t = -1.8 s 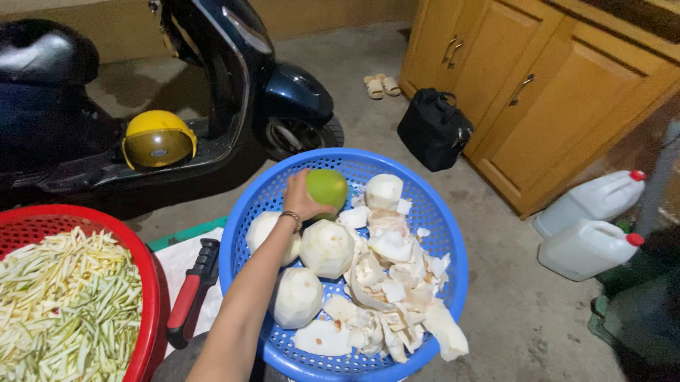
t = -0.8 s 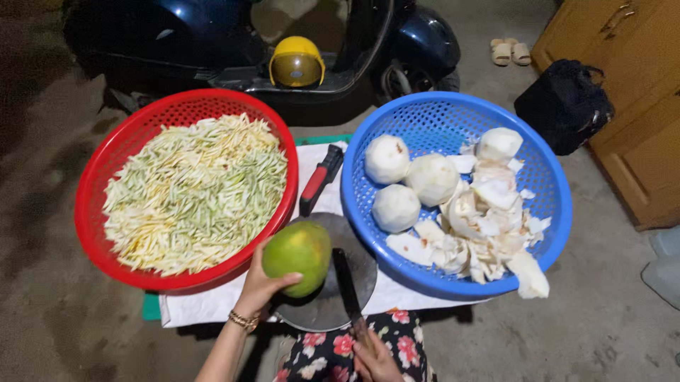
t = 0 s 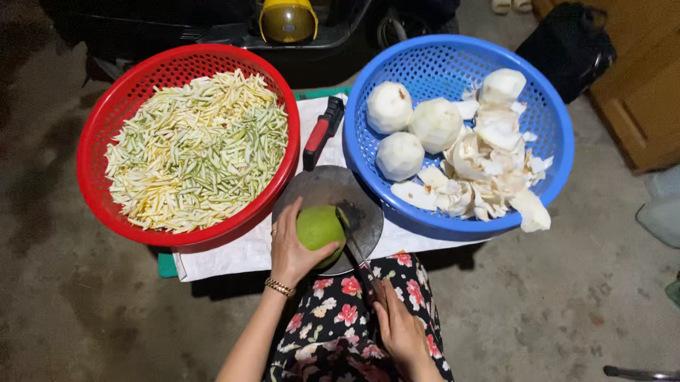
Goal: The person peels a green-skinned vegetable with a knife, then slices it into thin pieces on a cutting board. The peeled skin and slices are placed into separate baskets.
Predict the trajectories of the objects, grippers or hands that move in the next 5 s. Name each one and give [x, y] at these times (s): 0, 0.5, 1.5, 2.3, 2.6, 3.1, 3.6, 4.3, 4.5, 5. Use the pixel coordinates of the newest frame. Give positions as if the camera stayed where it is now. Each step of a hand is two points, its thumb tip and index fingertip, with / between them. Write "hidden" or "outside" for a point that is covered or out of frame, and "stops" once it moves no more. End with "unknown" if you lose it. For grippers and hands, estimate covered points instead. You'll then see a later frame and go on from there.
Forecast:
green pomelo: [320, 235] [318, 237] [319, 239] [284, 239] [275, 246] [339, 225] [319, 225] stops
dark-bladed knife with wooden handle: [358, 256] [349, 268] [340, 239] [355, 237] [353, 244] [378, 239] [343, 250] [339, 248] [333, 234] [337, 237]
left hand: [333, 246]/[297, 202] [327, 254]/[302, 214] [328, 256]/[306, 219] [298, 262]/[290, 206] [288, 276]/[255, 217] [352, 257]/[326, 199] [333, 246]/[297, 200] [332, 249]/[300, 202] stops
right hand: [379, 306]/[387, 279] [375, 324]/[384, 294] [353, 272]/[360, 266] [368, 277]/[372, 268] [370, 284]/[373, 279] [393, 287]/[399, 270] [369, 301]/[381, 276] [365, 287]/[368, 285] [355, 275]/[356, 262] [351, 276]/[360, 259]

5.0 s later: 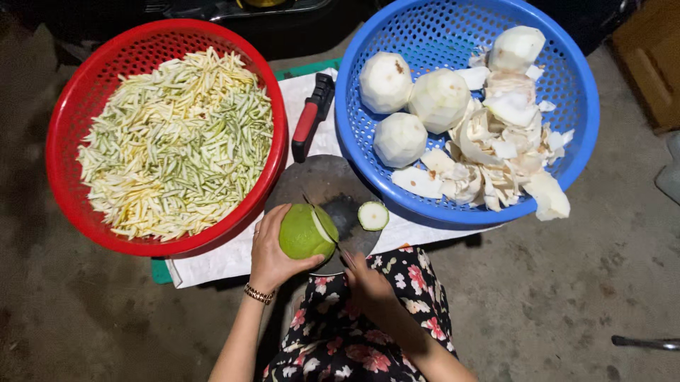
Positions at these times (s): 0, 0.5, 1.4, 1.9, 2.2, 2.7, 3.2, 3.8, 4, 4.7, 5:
green pomelo: [305, 233] [303, 237] [303, 238] [297, 224] [299, 224] [315, 245] [324, 211] [316, 212] stops
dark-bladed knife with wooden handle: [330, 235] [332, 231] [362, 191] [337, 124] [283, 59] [344, 176] [365, 168] [354, 230] [357, 232] [352, 240] [340, 227]
small round pomelo peel slice: [373, 215] [373, 215] [359, 214] [334, 170] [248, 141] stops
large round pomelo peel slice: [325, 223] [325, 223] [343, 231] [322, 190] [234, 159] stops
left hand: [320, 256]/[288, 206] [317, 261]/[283, 212] [326, 266]/[272, 218] [314, 247]/[260, 211] [319, 248]/[259, 212] [328, 283]/[277, 221] [335, 241]/[299, 188] [318, 211]/[293, 187] [327, 212]/[298, 191] stops
right hand: [346, 274]/[355, 257] [346, 264]/[355, 254] [360, 224]/[378, 200] [342, 176]/[356, 149] [286, 116]/[291, 109] [340, 229]/[346, 209] [357, 214]/[361, 201] [383, 283]/[386, 253] [383, 290]/[389, 258] [385, 309]/[381, 270] [368, 282]/[365, 253]

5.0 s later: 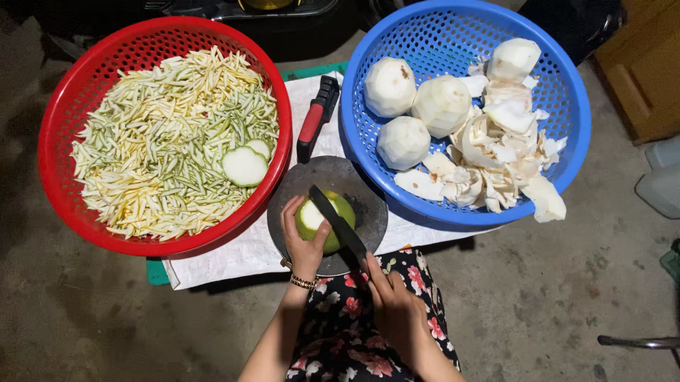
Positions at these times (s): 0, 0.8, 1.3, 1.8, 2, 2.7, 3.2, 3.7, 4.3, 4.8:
green pomelo: [323, 221] [324, 224] [321, 224] [321, 224] [321, 223] [315, 223] [318, 215] [305, 216] [293, 223] [293, 223]
dark-bladed knife with wooden handle: [344, 231] [347, 224] [357, 239] [359, 244] [351, 239] [346, 223] [363, 220] [342, 230] [402, 214] [417, 220]
long pomelo peel strip: hidden hidden [344, 211] [354, 208] [354, 208] [380, 225] [380, 225] [380, 225] [371, 218] [360, 189]
left hand: [328, 221]/[303, 199] [327, 221]/[304, 200] [324, 221]/[302, 199] [321, 220]/[302, 199] [319, 222]/[301, 200] [312, 222]/[294, 197] [336, 240]/[315, 190] [328, 230]/[282, 194] [362, 225]/[355, 193] [354, 200]/[347, 184]
right hand: [370, 283]/[367, 255] [370, 273]/[371, 246] [378, 282]/[377, 259] [376, 284]/[371, 264] [367, 273]/[361, 259] [364, 255]/[363, 238] [384, 254]/[384, 237] [373, 279]/[374, 253] [410, 266]/[413, 244] [424, 271]/[424, 253]

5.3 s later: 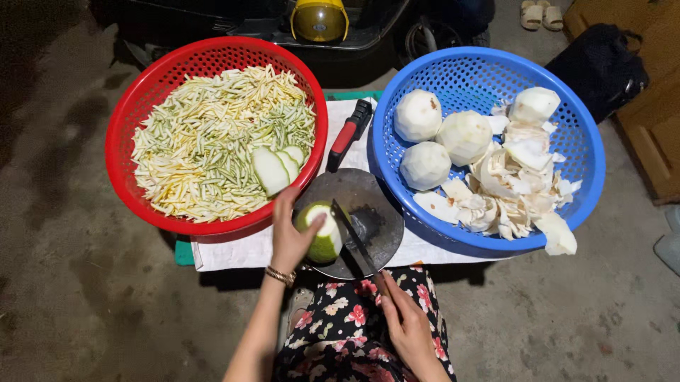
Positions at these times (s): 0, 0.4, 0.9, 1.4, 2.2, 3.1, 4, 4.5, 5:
dark-bladed knife with wooden handle: [360, 247] [351, 253] [343, 244] [350, 253] [350, 247] [343, 237] [406, 244] [414, 252] [398, 249]
thick pomelo peel piece: hidden hidden hidden hidden [343, 222] [347, 220] [376, 212] [342, 171] [251, 124]
left hand: [323, 216]/[297, 189] [330, 230]/[310, 208] [332, 233]/[310, 211] [330, 233]/[310, 213] [325, 233]/[307, 214] [319, 239]/[304, 219] [370, 222]/[362, 202] [331, 172]/[322, 160] [355, 150]/[345, 115]
right hand: [386, 299]/[389, 276] [377, 310]/[379, 279] [365, 291]/[366, 269] [371, 300]/[369, 276] [370, 281]/[367, 263] [355, 268]/[352, 253] [410, 291]/[401, 277] [414, 296]/[407, 283] [397, 289]/[397, 271]

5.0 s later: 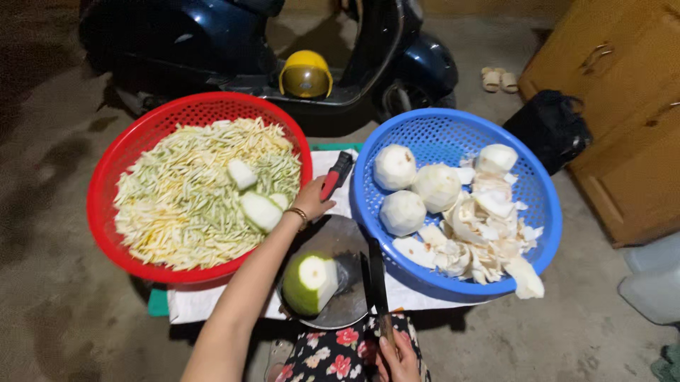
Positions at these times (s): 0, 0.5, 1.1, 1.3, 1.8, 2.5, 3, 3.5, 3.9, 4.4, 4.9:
dark-bladed knife with wooden handle: [380, 297] [409, 304] [483, 301] [449, 289] [424, 272] [476, 330] [421, 271] [451, 333] [455, 303] [423, 275] [472, 355]
red and black knife sharpener: [334, 179] [328, 179] [422, 286] [418, 289] [420, 288] [416, 289] [420, 288] [420, 291] [419, 292] [420, 292] [418, 286]
left hand: [339, 201]/[329, 170] [331, 188]/[322, 172] [406, 306]/[410, 282] [401, 310]/[408, 287] [402, 311]/[408, 290] [402, 311]/[407, 289] [403, 311]/[410, 288] [403, 314]/[409, 293] [403, 313]/[408, 291] [403, 314]/[410, 293] [405, 308]/[409, 283]
right hand: [381, 340]/[380, 321] [406, 340]/[414, 321] [477, 350]/[495, 322] [454, 338]/[465, 307] [439, 324]/[441, 295] outside/[504, 363] [438, 318]/[439, 288] outside/[470, 353] [467, 349]/[471, 318] [441, 329]/[441, 298] outside/[502, 381]

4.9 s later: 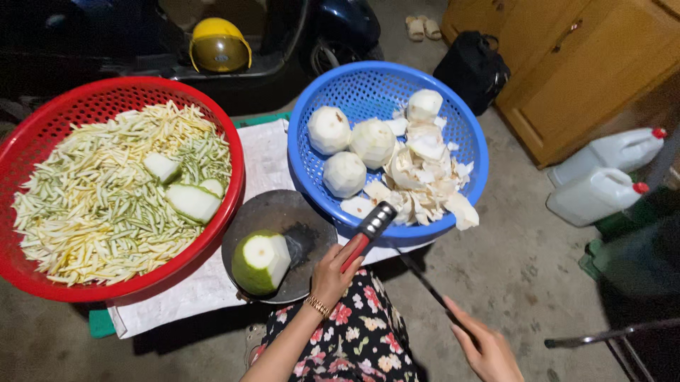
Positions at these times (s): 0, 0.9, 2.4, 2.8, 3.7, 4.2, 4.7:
dark-bladed knife with wooden handle: [427, 284] [369, 251] [289, 270] [293, 274] [300, 284] [295, 275] [305, 264]
red and black knife sharpener: [365, 235] [263, 146] [256, 162] stops
narrow pomelo peel strip: hidden hidden hidden [281, 247] [281, 245] [283, 243] [307, 223]
left hand: [361, 258]/[359, 235] [277, 160]/[262, 135] [268, 258]/[248, 240] [268, 261]/[248, 244] [259, 261]/[243, 245] [260, 263]/[244, 247] [276, 271]/[236, 247]
right hand: [456, 327]/[454, 298] [381, 296]/[388, 269] [321, 315]/[314, 287] [320, 315]/[316, 287] [317, 312]/[312, 294] [312, 297]/[307, 281] [327, 293]/[324, 270]

